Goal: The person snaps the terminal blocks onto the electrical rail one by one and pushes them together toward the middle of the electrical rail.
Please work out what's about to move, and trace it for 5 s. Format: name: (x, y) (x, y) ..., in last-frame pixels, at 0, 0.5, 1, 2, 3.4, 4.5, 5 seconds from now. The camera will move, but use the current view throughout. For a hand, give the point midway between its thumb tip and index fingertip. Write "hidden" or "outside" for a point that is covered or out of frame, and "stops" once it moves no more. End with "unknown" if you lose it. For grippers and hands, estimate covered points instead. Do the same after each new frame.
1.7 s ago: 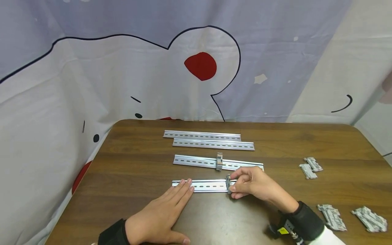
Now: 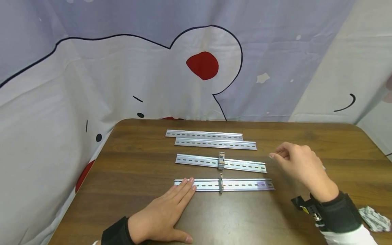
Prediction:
grey terminal block: hidden (309, 171) (311, 172) (292, 171) (282, 179) (272, 184) (271, 186)
right hand: (269, 155) (302, 162) (309, 169) (289, 171) (275, 173) (272, 175) (271, 173)

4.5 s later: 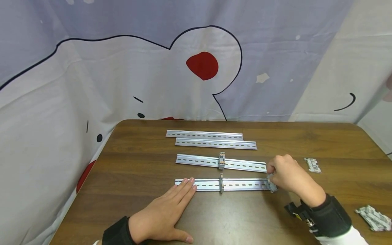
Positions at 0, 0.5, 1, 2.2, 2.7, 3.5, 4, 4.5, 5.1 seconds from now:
grey terminal block: (272, 184) (271, 185) (272, 183) (248, 182) (239, 182) (225, 183) stops
right hand: (272, 175) (271, 173) (265, 177) (245, 177) (238, 176) (222, 178) (220, 178) (225, 172) (266, 149)

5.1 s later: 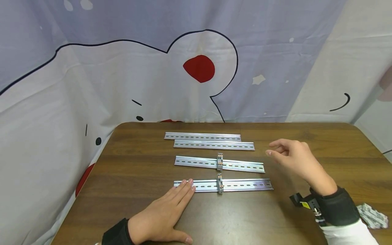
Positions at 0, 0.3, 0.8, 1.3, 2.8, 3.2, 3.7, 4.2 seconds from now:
grey terminal block: (310, 165) (310, 165) (309, 164) (308, 164) (286, 176) (275, 182) (270, 184) (269, 184)
right hand: (264, 149) (289, 143) (306, 166) (304, 164) (281, 171) (270, 177) (270, 175) (268, 174)

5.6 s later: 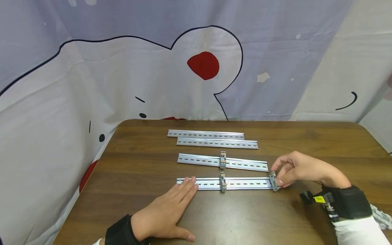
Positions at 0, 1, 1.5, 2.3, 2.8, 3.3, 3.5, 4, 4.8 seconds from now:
grey terminal block: (274, 181) (267, 182) (253, 181) (227, 182) (225, 181) (212, 167) stops
slotted metal rail: (226, 183) (226, 183) (226, 183) (226, 183) (226, 183) (224, 182) (217, 178) (213, 170) (214, 169)
right hand: (272, 175) (263, 176) (250, 176) (225, 177) (222, 176) (255, 185) (249, 181) (243, 174) (257, 147)

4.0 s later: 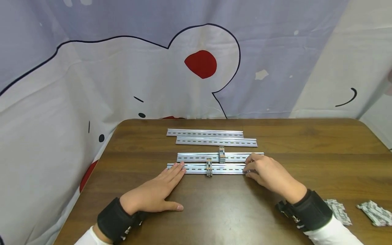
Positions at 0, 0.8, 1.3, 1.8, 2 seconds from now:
left hand: (183, 186) (173, 140) (177, 141) (176, 138) (175, 138)
right hand: (242, 172) (256, 145) (252, 143) stops

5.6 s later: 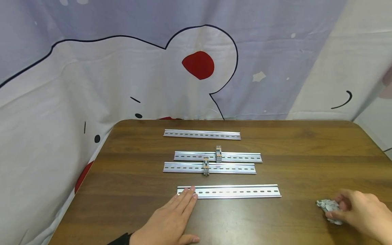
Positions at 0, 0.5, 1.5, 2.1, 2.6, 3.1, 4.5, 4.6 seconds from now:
grey terminal block: (328, 208) (305, 196) (277, 186) (278, 186) (278, 186) (271, 187) (228, 188) (227, 188)
right hand: (324, 208) (300, 195) (277, 185) (273, 184) (275, 184) (270, 184) (226, 186) (225, 186)

